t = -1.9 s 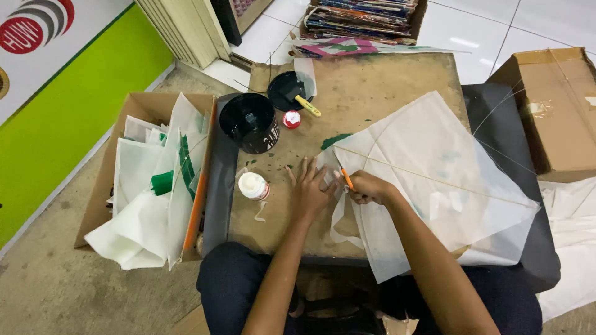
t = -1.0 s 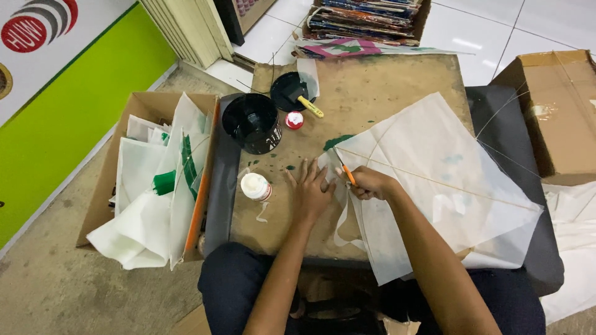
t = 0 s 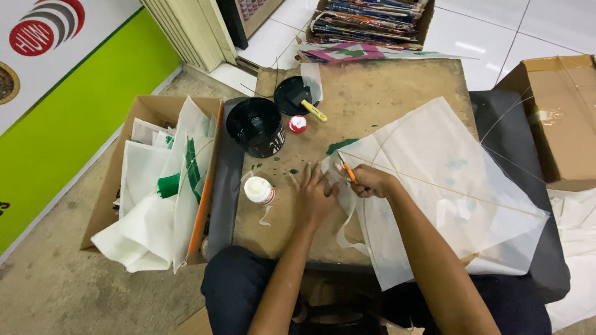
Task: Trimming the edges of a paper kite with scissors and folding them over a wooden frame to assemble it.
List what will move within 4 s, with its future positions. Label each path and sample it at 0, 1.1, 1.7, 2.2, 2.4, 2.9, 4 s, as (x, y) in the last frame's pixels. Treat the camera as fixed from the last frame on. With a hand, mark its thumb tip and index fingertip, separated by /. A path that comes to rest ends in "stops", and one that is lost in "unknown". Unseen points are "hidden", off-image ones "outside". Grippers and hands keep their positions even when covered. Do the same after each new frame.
orange-handled scissors: (348, 170) (351, 152) (428, 178) (429, 184) (421, 186) (425, 176) (463, 194)
white paper kite with wooden frame: (432, 186) (433, 186) (413, 183) (426, 183) (424, 178) (414, 177) (395, 173)
white paper offcut strip: (346, 221) (349, 218) (349, 201) (319, 190) (320, 184) (314, 192) (319, 232)
left hand: (338, 186)/(331, 173) (334, 185)/(329, 171) (339, 188)/(330, 168) (352, 185)/(350, 164) (353, 190)/(349, 169) (346, 198)/(348, 179) (382, 215)/(373, 186)
right hand: (339, 177)/(350, 185) (341, 153)/(350, 169) (409, 186)/(413, 166) (408, 193)/(417, 166) (401, 193)/(410, 171) (404, 182)/(410, 161) (440, 204)/(443, 186)

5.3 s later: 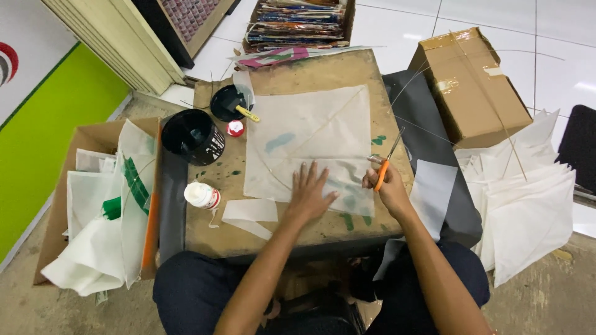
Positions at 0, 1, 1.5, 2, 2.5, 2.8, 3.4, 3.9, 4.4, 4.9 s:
orange-handled scissors: (386, 162) (399, 163) (399, 161) (410, 164) (415, 163) (409, 168) (395, 183) (387, 202) (389, 217) (387, 211)
white paper kite with wooden frame: (310, 147) (327, 151) (315, 154) (314, 155) (318, 150) (319, 149) (311, 140) (313, 139) (311, 135) (311, 134)
left hand: (339, 193)/(328, 171) (354, 196)/(340, 171) (338, 196)/(325, 172) (326, 201)/(314, 176) (321, 187)/(315, 161) (345, 199)/(342, 174) (347, 192)/(342, 172) (361, 203)/(359, 183) (356, 190)/(356, 175) (355, 187)/(354, 175)
right hand: (368, 168)/(367, 157) (379, 167)/(380, 155) (379, 167)/(379, 155) (392, 168)/(388, 164) (396, 165)/(392, 162) (395, 168)/(387, 176) (385, 181)/(381, 197) (382, 198)/(372, 216) (385, 212)/(387, 237) (381, 211)/(379, 232)

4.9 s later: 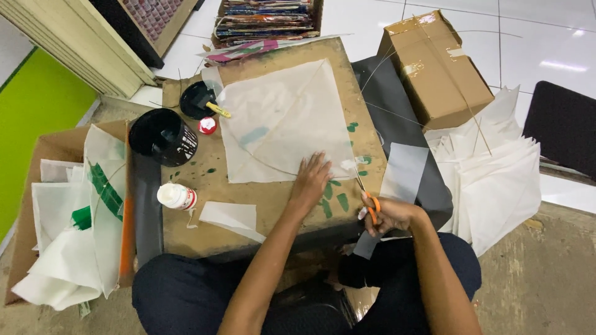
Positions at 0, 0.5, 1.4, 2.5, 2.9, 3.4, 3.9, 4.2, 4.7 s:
left hand: (333, 174)/(331, 162) (335, 174)/(332, 164) (338, 180)/(340, 172) (340, 179)/(335, 178) stops
right hand: (358, 195)/(359, 216) (344, 189)/(343, 206) (342, 193)/(343, 205) (342, 204)/(347, 217) (343, 206)/(349, 217) stops

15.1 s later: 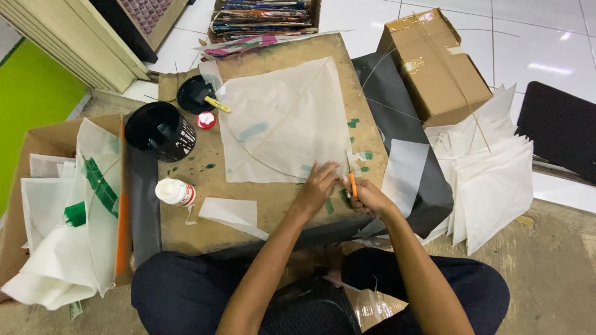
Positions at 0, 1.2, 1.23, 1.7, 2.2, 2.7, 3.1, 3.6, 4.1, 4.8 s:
orange-handled scissors: (352, 175) (351, 170) (351, 170) (351, 170) (351, 168) (351, 167) (353, 166) stops
left hand: (338, 180)/(338, 180) (339, 180)/(339, 179) (338, 180)/(339, 179) (338, 180)/(339, 179) (339, 181)/(340, 179) (325, 167)/(330, 163) (323, 168)/(326, 162) (322, 168)/(326, 161) (317, 167)/(319, 157) (315, 163)/(315, 152)
right hand: (339, 183)/(350, 195) (342, 182)/(348, 191) (342, 182)/(348, 191) (341, 181)/(351, 191) (341, 179)/(348, 188) (342, 181)/(349, 189) (342, 174)/(349, 186) (342, 175)/(349, 186) (340, 173)/(345, 184) (339, 173)/(346, 180)

